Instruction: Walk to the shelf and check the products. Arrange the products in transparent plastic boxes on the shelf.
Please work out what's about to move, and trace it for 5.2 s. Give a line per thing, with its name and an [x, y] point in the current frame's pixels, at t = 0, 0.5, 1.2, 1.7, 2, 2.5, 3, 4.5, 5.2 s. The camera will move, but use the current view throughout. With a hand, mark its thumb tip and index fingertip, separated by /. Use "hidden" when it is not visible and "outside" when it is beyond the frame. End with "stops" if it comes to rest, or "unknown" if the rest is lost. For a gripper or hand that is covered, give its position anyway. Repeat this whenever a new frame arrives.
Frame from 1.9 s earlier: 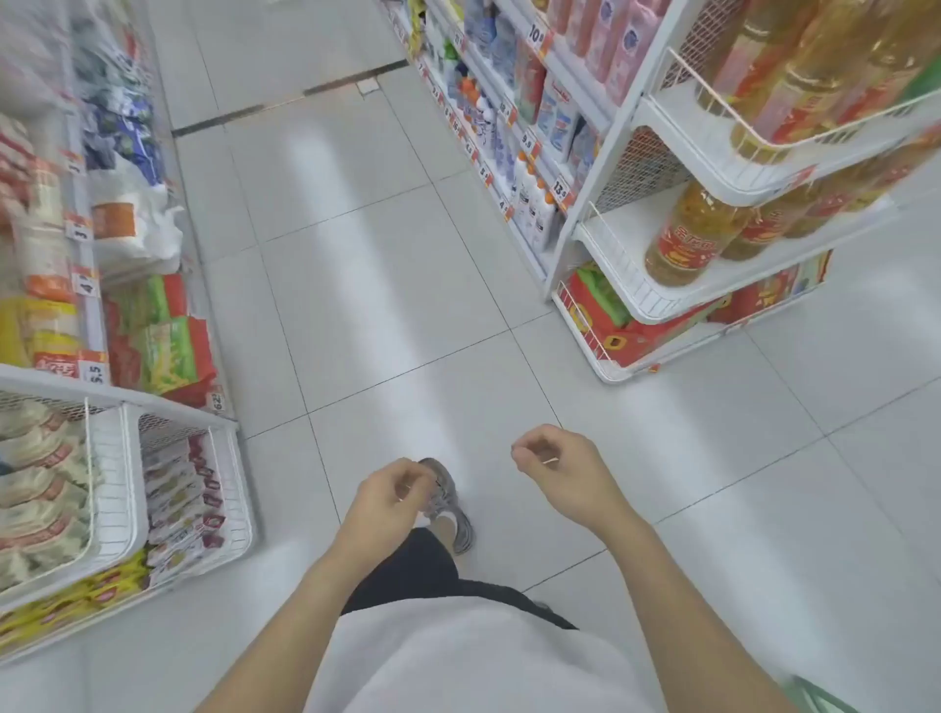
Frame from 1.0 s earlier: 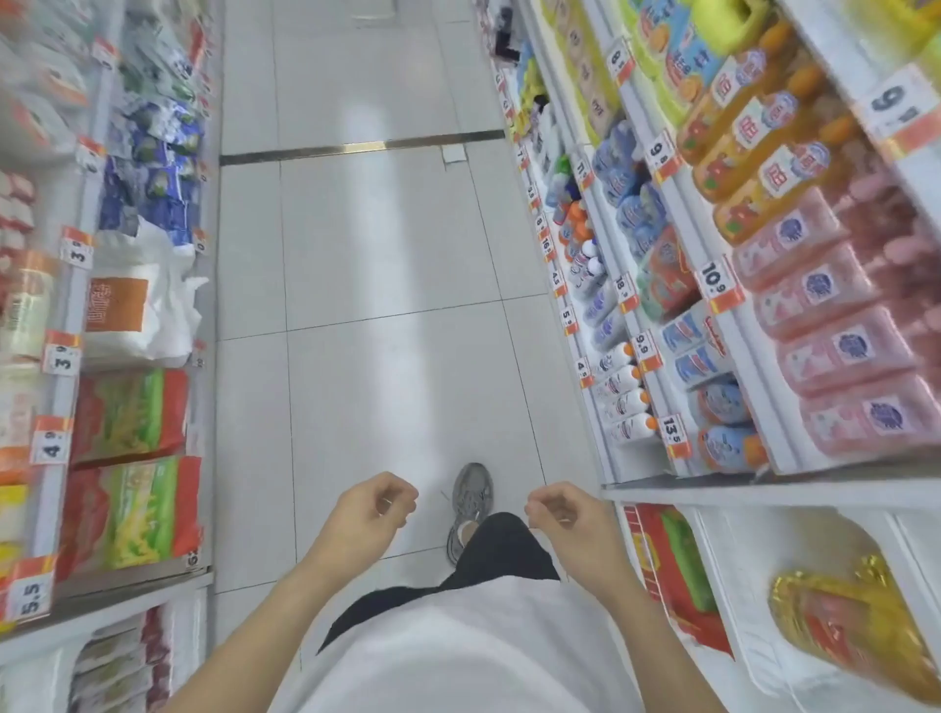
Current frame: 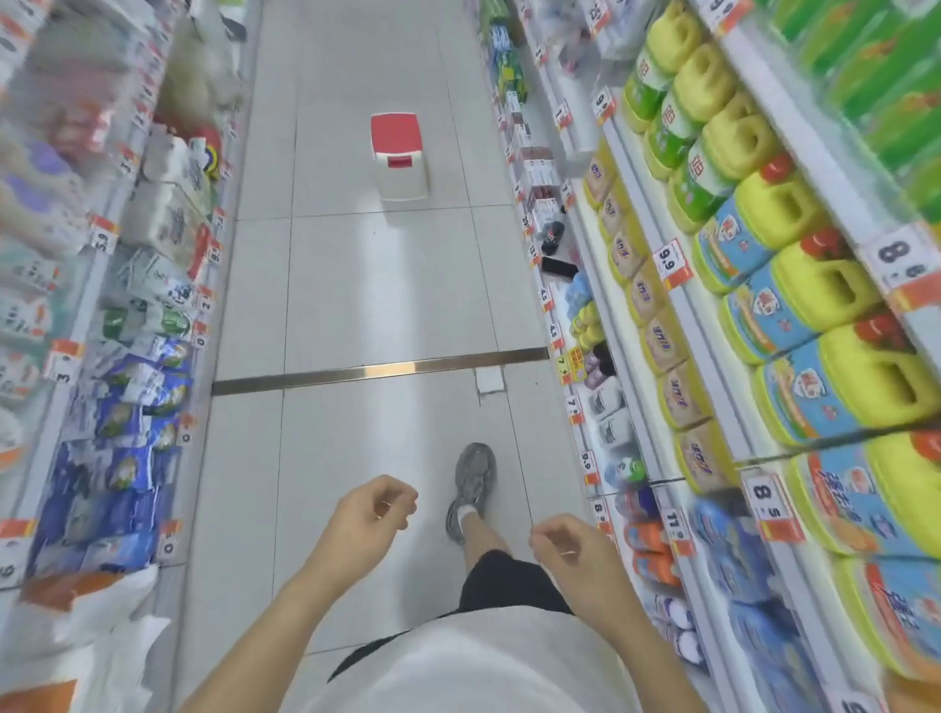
left hand: [407, 499]/[417, 505] [396, 182]/[400, 192] outside outside outside outside [538, 26]/[551, 18] [545, 6]/[555, 5] outside/[555, 5]
right hand: [533, 540]/[529, 542] [468, 165]/[465, 168] outside/[480, 2] outside outside [530, 4]/[536, 6] [535, 34]/[550, 21] [566, 50]/[573, 58] [573, 52]/[585, 53]

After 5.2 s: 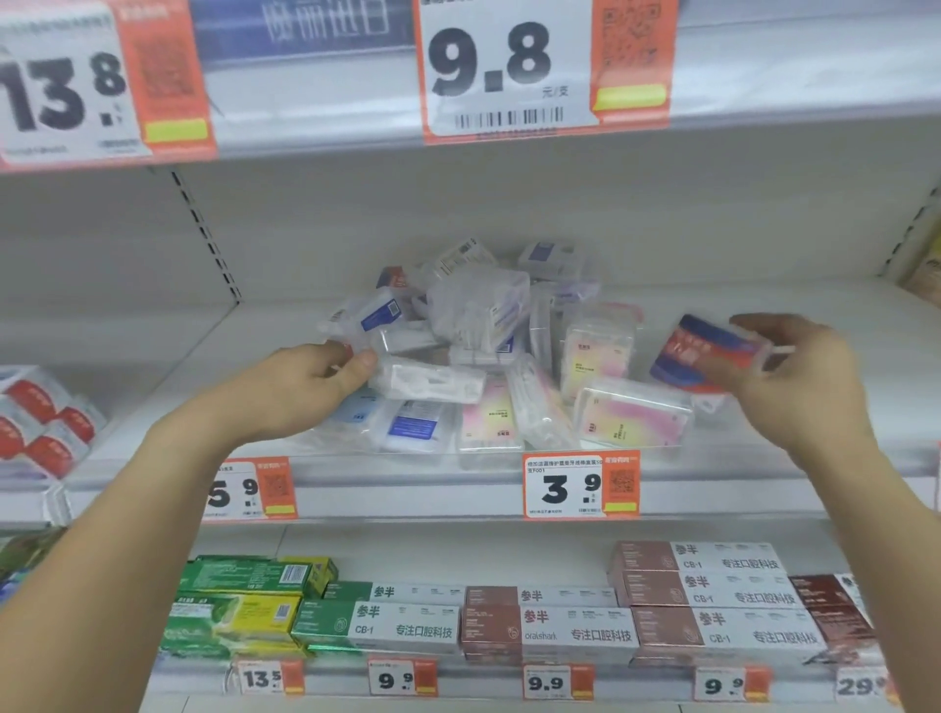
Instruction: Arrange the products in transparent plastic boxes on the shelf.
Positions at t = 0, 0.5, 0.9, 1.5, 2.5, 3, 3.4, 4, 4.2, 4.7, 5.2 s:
red and blue floss box: [709, 357] [639, 344] [713, 344] [770, 336] outside stops
red and blue floss box: hidden hidden hidden [632, 318] [878, 396] stops
blue-green floss box: [429, 382] [429, 382] [429, 382] [429, 382] [429, 382] [429, 382] [415, 364] [394, 335] [400, 364] [405, 363] [494, 294]
clear plastic floss box: [482, 304] [496, 302] [478, 298] [478, 298] [478, 298] [478, 298] [478, 298] [478, 298] [466, 299] [508, 278] [550, 292]
pink-yellow floss box: [632, 416] [632, 416] [632, 416] [632, 416] [644, 410] [649, 407] [633, 419] [640, 421] [643, 422] stops
pink-yellow floss box: [595, 357] [595, 357] [595, 357] hidden hidden [567, 366] [590, 365] [584, 370] [581, 371] stops
left hand: [376, 349]/[370, 363] [478, 300]/[478, 286] [556, 319]/[542, 318] [631, 284]/[637, 262] [722, 394]/[683, 332] [579, 370]/[554, 344] [563, 348]/[554, 351] [415, 375]/[403, 302] [412, 403]/[404, 332] [402, 394]/[410, 326] [534, 316]/[512, 251]
right hand: [699, 355]/[733, 320] [635, 338]/[671, 301] [733, 316]/[781, 305] [831, 334]/[885, 303] [760, 363]/[768, 332] [662, 394]/[658, 357] [633, 367]/[624, 338] [489, 380]/[506, 320] [481, 357]/[472, 287] [507, 287]/[543, 245] [540, 322]/[563, 251]

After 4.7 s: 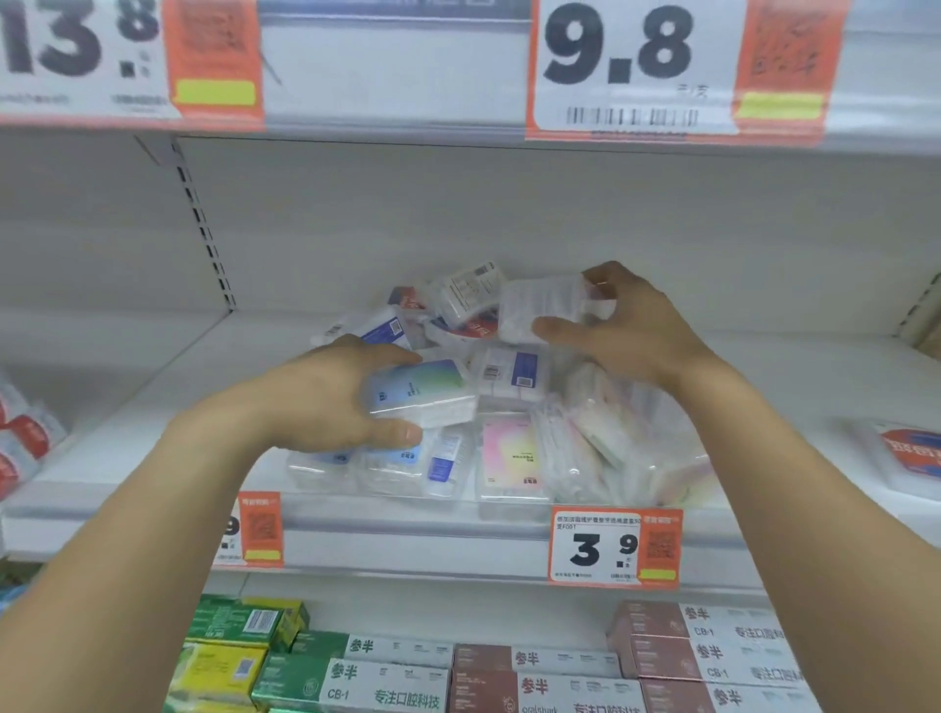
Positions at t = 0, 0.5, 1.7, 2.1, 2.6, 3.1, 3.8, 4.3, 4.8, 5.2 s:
blue-green floss box: [422, 393] [526, 325] [418, 393] [439, 371] [450, 382] stops
clear plastic floss box: [544, 309] [595, 328] hidden [150, 427] stops
red and blue floss box: [512, 370] hidden [514, 369] [586, 313] outside hidden hidden hidden hidden hidden
blue-green floss box: [468, 291] [468, 291] [468, 291] [468, 291] [468, 291] [468, 291] [444, 295] [450, 293] [520, 287] [539, 311]
left hand: [420, 429]/[430, 352] [574, 352]/[549, 280] [395, 407]/[397, 316] [455, 381]/[435, 356] [812, 453]/[790, 382] [726, 358]/[691, 344] [405, 337]/[396, 306] [417, 303]/[382, 320] [372, 299]/[386, 279] [411, 286]/[398, 277]
right hand: [541, 318]/[577, 277] [578, 359]/[604, 284] [489, 385]/[508, 331] [575, 286]/[601, 266] [936, 363]/outside [891, 414]/[917, 379] [420, 328]/[427, 258] [445, 316]/[451, 271] [506, 240]/[527, 254] [480, 291]/[480, 277]

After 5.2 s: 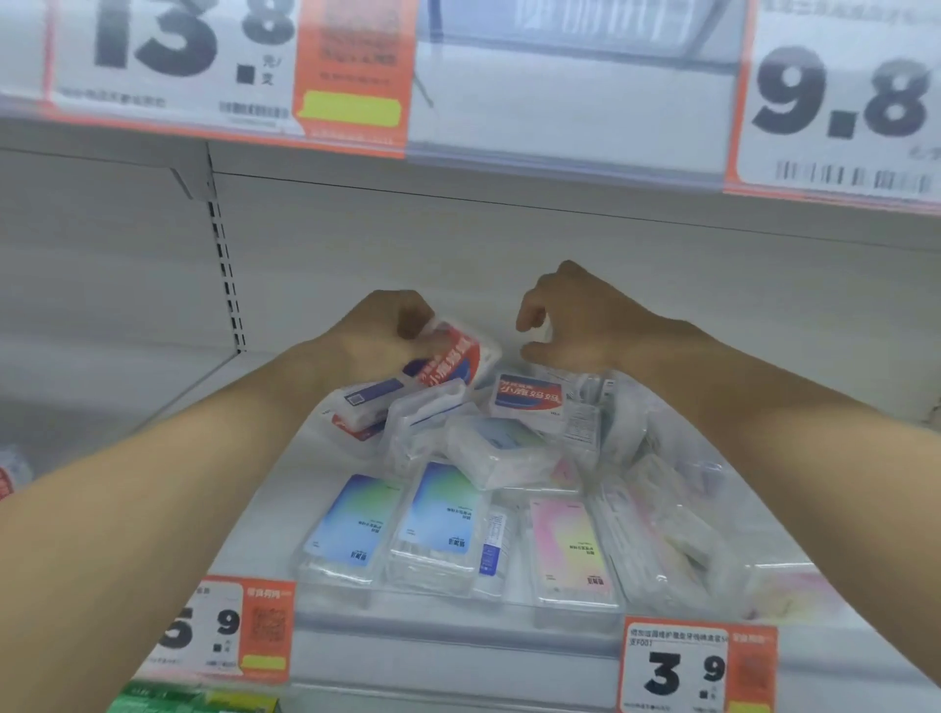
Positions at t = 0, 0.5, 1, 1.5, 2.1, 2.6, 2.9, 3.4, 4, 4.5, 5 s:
blue-green floss box: [503, 448] [503, 448] [503, 448] [503, 448] [503, 448] [507, 452] [510, 454] [512, 425] [435, 428] [556, 410] [569, 461]
red and blue floss box: [453, 357] [458, 352] [559, 373] [878, 487] [922, 546] outside stops
red and blue floss box: [529, 397] [518, 393] [689, 352] outside outside outside outside hidden hidden hidden hidden
red and blue floss box: [426, 407] hidden hidden hidden hidden hidden hidden hidden [339, 379] [384, 348] [522, 385]
blue-green floss box: [579, 373] [607, 408] stops
left hand: [450, 340]/[435, 330] [440, 281]/[442, 322] [562, 363]/[563, 341] outside/[873, 429] outside/[913, 517] [613, 449]/[552, 398] [517, 505]/[478, 425] [408, 425]/[397, 422] [341, 330]/[330, 348] [375, 369]/[389, 326] [510, 415]/[544, 342]
right hand: [523, 350]/[523, 336] [515, 428]/[541, 406] [622, 373]/[666, 327] outside outside [867, 459]/[852, 445] [621, 483]/[611, 412] [487, 455]/[493, 399] [465, 439]/[430, 395] [608, 430]/[569, 393] [527, 412]/[560, 338]

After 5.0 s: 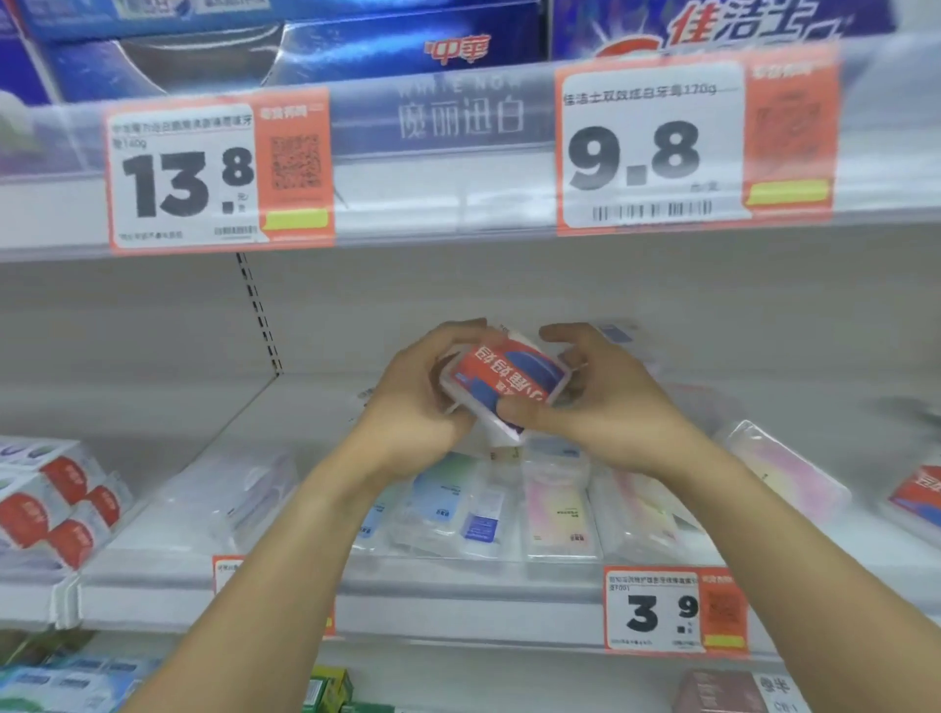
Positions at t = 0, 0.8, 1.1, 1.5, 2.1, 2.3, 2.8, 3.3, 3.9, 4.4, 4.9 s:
red and blue floss box: [504, 379] [535, 365] [561, 357] [730, 345] outside outside hidden hidden hidden hidden hidden
red and blue floss box: [394, 394] [381, 384] [435, 356] [608, 378] outside outside outside stops
red and blue floss box: [398, 413] [398, 413] [398, 413] [398, 413] [398, 413] [398, 413] [398, 413] [404, 398] [420, 400] [589, 339] [792, 340]
blue-green floss box: [441, 492] [441, 492] [441, 492] [441, 492] [441, 492] [441, 492] [441, 492] [441, 492] [462, 491] [476, 494] [476, 494]
left hand: [488, 407]/[508, 343] [406, 397]/[367, 334] [415, 400]/[406, 305] [606, 352]/[591, 325] outside outside outside [427, 413]/[413, 386] [411, 405]/[386, 375] [587, 322]/[558, 310] [652, 333]/[626, 310]
right hand: [500, 403]/[531, 335] [522, 378]/[550, 316] [561, 352]/[555, 349] [740, 323]/[735, 325] outside outside outside [481, 527]/[461, 461] [488, 530]/[452, 467] [621, 355]/[635, 304] [835, 337]/[828, 343]

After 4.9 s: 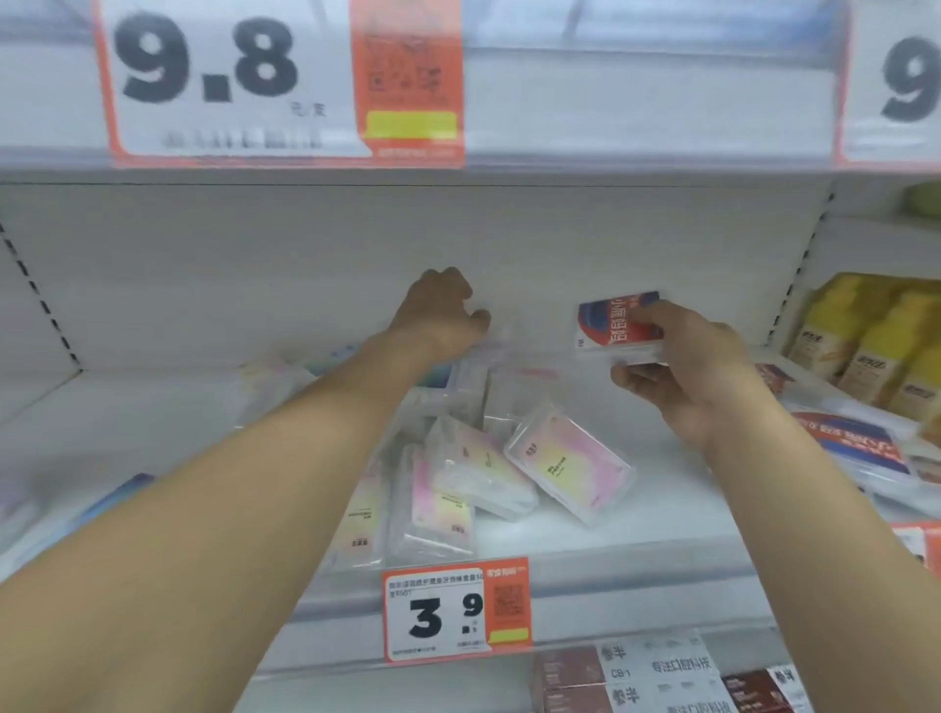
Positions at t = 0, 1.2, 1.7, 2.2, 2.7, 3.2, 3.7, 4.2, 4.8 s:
red and blue floss box: [620, 322] hidden [732, 366] stops
red and blue floss box: hidden [695, 371] [764, 432] [717, 461] hidden hidden hidden hidden hidden
red and blue floss box: [260, 530] [260, 530] [260, 530] [260, 530] [260, 530] [260, 530] [260, 530] [268, 506] [269, 390]
pink-yellow floss box: [570, 463] [570, 463] [570, 463] [570, 463] [544, 405] [473, 392] [430, 441] [417, 462] [400, 453]
pink-yellow floss box: [479, 466] [479, 466] [479, 466] [479, 466] [479, 466] [479, 466] [479, 466] [479, 466] [480, 380]
blue-green floss box: [245, 503] [245, 503] [245, 503] [245, 503] [250, 486] [68, 497] hidden hidden hidden
left hand: [485, 315]/[465, 292] [701, 356]/[650, 347] [759, 420]/[726, 403] [568, 504]/[584, 415] [299, 513]/[281, 434] [116, 431]/[125, 427] [221, 484]/[210, 393] [259, 488]/[267, 483] [239, 323]/[253, 380]
right hand: [631, 316]/[624, 322] [832, 340]/[874, 319] [852, 403]/[871, 389] [650, 396]/[646, 369] [501, 395]/[524, 340] [451, 359]/[472, 332] [420, 497]/[415, 405] [431, 508]/[417, 397] [479, 347]/[477, 304]

